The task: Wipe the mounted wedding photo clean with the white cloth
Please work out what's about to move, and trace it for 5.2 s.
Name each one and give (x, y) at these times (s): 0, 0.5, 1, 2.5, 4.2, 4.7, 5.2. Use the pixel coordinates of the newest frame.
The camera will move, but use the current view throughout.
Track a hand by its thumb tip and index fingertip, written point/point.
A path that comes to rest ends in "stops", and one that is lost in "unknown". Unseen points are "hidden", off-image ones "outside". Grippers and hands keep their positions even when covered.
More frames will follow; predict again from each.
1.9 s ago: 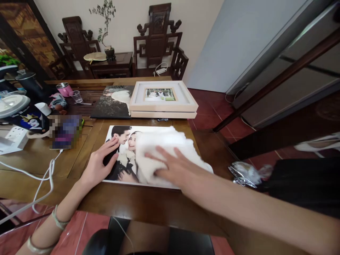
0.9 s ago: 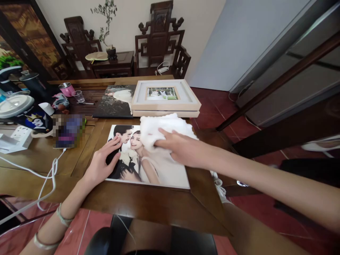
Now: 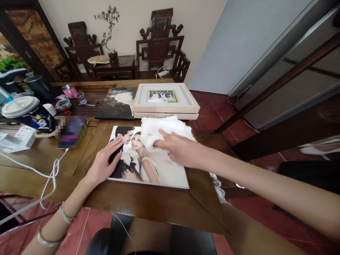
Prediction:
white cloth: (165, 135) (179, 189) (161, 130) (157, 181) (135, 157) (176, 177) (139, 128)
right hand: (177, 150)/(154, 149) (185, 230)/(159, 215) (167, 145)/(147, 143) (163, 209)/(138, 206) (130, 183)/(120, 183) (193, 203)/(169, 207) (135, 142)/(124, 142)

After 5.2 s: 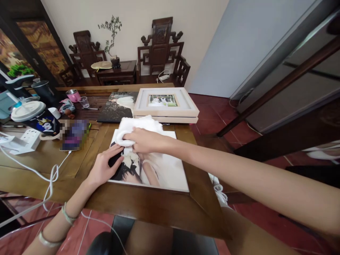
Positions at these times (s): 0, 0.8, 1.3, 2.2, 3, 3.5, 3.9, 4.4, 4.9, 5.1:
white cloth: (140, 131) (180, 155) (171, 135) (169, 155) (162, 165) (157, 160) (154, 154) (150, 147) (158, 159) (154, 139)
right hand: (135, 145)/(125, 144) (188, 179)/(166, 174) (183, 152)/(162, 151) (183, 174)/(162, 178) (168, 189)/(145, 185) (154, 191)/(139, 182) unknown

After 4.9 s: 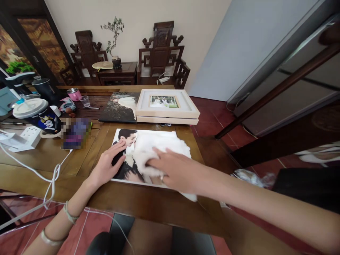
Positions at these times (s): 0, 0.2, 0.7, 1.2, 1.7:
white cloth: (161, 158) (157, 138) (145, 187) (145, 130) (160, 135)
left hand: (127, 156)/(130, 146) (124, 155)/(128, 141) (115, 150)/(120, 135) (127, 155)/(129, 145) (127, 155)/(130, 144)
right hand: (165, 173)/(146, 168) (150, 154)/(138, 148) (142, 214)/(128, 209) (138, 141)/(132, 145) (153, 134)/(148, 138)

